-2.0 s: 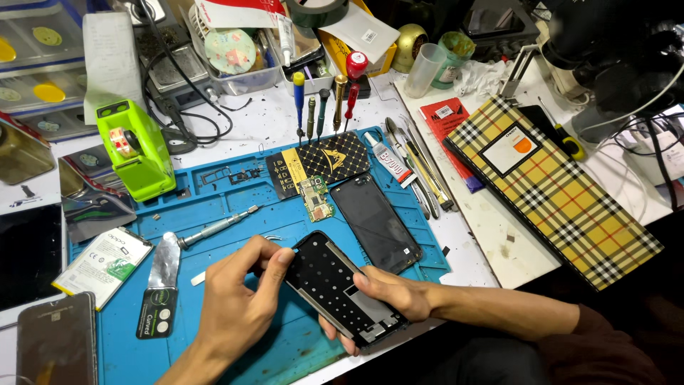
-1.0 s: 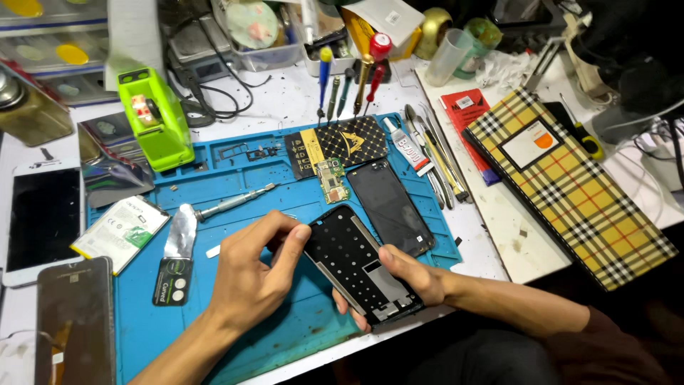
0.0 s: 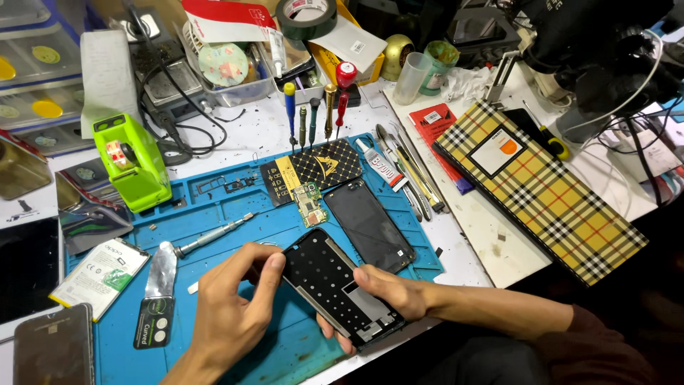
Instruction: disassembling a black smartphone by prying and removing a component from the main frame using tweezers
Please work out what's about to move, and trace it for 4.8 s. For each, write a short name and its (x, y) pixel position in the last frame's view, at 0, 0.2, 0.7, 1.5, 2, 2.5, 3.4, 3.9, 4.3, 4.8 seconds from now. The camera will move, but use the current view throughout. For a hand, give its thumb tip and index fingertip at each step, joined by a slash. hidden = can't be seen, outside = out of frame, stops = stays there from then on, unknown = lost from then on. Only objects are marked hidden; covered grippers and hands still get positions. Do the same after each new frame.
black smartphone frame with dotted metal plate: (338, 289) (338, 292) (337, 296) (334, 300) (336, 317) (309, 256) (354, 254) (358, 246) (358, 256) (353, 267)
left hand: (278, 258)/(283, 266) (281, 260)/(280, 278) (283, 262)/(283, 276) (276, 256)/(283, 267) (286, 264)/(285, 286) (240, 230)/(252, 253) (303, 274)/(284, 300) (297, 274)/(296, 284) (302, 274)/(284, 298) (305, 275)/(295, 300)
right hand: (355, 269)/(329, 334) (354, 278)/(329, 337) (351, 283)/(324, 340) (343, 262)/(325, 344) (337, 282)/(330, 356) (390, 236)/(311, 258) (330, 276)/(306, 254) (330, 266)/(308, 242) (329, 277)/(304, 254) (323, 291)/(299, 267)

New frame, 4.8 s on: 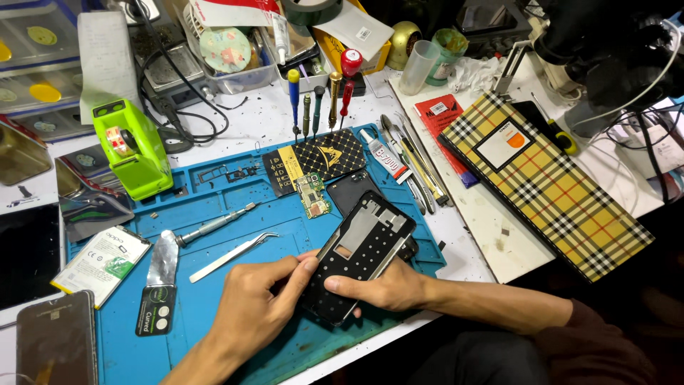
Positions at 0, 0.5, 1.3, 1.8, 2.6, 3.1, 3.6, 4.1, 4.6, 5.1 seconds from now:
black smartphone frame with dotted metal plate: (358, 258) (352, 252) (354, 257) (363, 235) (359, 243) (359, 258) (362, 252) (360, 235) (364, 234) (358, 243)
left hand: (309, 264)/(299, 290) (306, 267)/(314, 268) (304, 271)/(309, 270) (303, 267)/(316, 250) (308, 263)/(314, 262) (310, 261)/(316, 259) (306, 263)/(315, 258) (302, 261)/(311, 251) stops
right hand: (327, 281)/(303, 257) (328, 275)/(303, 247) (329, 282)/(303, 248) (335, 259)/(313, 226) (331, 265)/(309, 235) (330, 279)/(306, 251) (329, 271)/(305, 239) (331, 258)/(310, 227) (332, 258)/(313, 223) (329, 264)/(310, 230)

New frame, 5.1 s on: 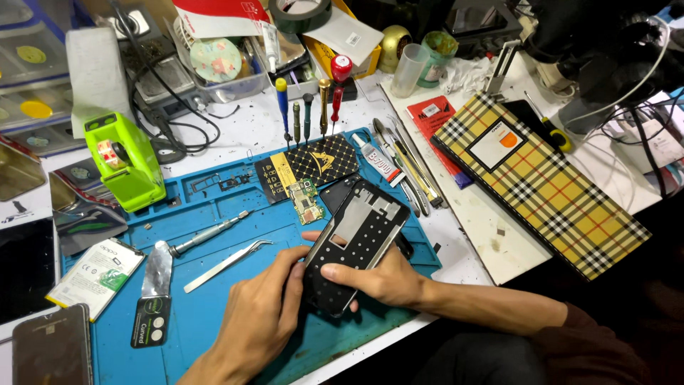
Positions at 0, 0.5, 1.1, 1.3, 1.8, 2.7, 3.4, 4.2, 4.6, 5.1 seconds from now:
black smartphone frame with dotted metal plate: (354, 248) (352, 255) (353, 245) (347, 260) (352, 255) (361, 248) (357, 249) (354, 252) (354, 252) (359, 233)
left hand: (299, 272)/(309, 257) (300, 269)/(309, 255) (300, 268)/(310, 250) (301, 268)/(310, 253) (307, 269)/(298, 281) (309, 272)/(306, 279) (307, 267)/(299, 285) (307, 265)/(310, 268) (307, 270)/(306, 274) (303, 276)/(314, 255)
right hand: (325, 271)/(306, 237) (322, 278)/(298, 244) (324, 269)/(300, 237) (320, 285)/(300, 256) (327, 279)/(317, 245) (329, 272)/(319, 238) (326, 276)/(314, 242) (326, 276)/(306, 245) (331, 266)/(312, 242) (335, 250)/(319, 227)

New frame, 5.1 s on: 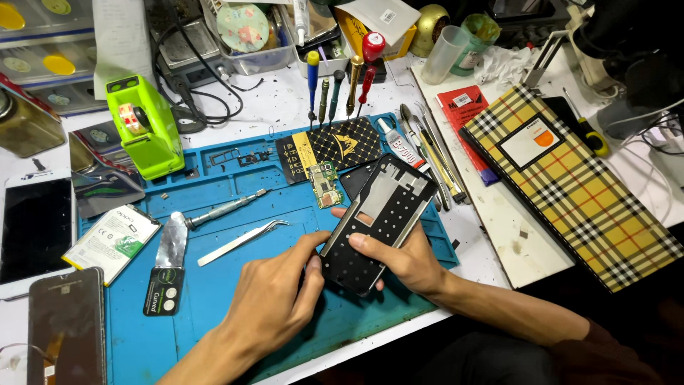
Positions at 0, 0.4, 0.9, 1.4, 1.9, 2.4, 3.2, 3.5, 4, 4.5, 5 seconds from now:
black smartphone frame with dotted metal plate: (377, 225) (368, 248) (360, 251) (376, 223) (376, 234) (370, 239) (377, 232) (374, 235) (356, 259) (362, 248) (364, 246)
left hand: (316, 263)/(329, 243) (319, 258)/(312, 271) (317, 253)/(316, 259) (316, 257)/(330, 227) (320, 256)/(325, 250) (319, 258)/(320, 260) (319, 263)/(331, 244) (316, 265)/(327, 246) (319, 256)/(315, 264) (319, 258)/(312, 268) (318, 258)/(316, 262)
right hand: (352, 241)/(336, 215) (341, 266)/(318, 237) (336, 266)/(317, 240) (349, 238)/(334, 202) (344, 254)/(331, 219) (343, 258)/(330, 222) (351, 251)/(341, 216) (349, 254)/(332, 222) (334, 276)/(319, 254) (339, 264)/(319, 234) (341, 262)/(322, 231)

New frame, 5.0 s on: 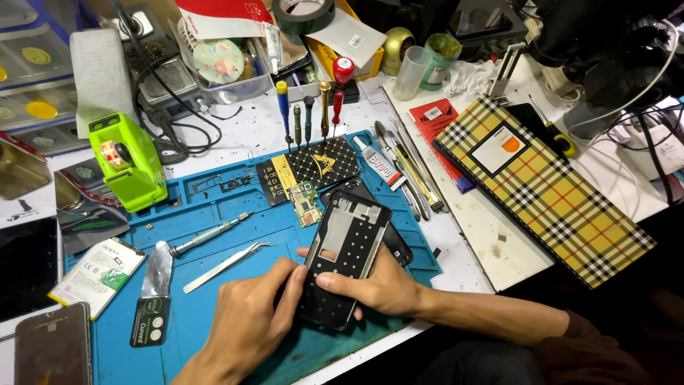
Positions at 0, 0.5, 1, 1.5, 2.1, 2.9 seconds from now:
left hand: (299, 276)/(298, 280) (301, 275)/(302, 271) (300, 278)/(306, 265) (301, 275)/(306, 267) (301, 276)/(308, 267) (300, 277)/(305, 272)

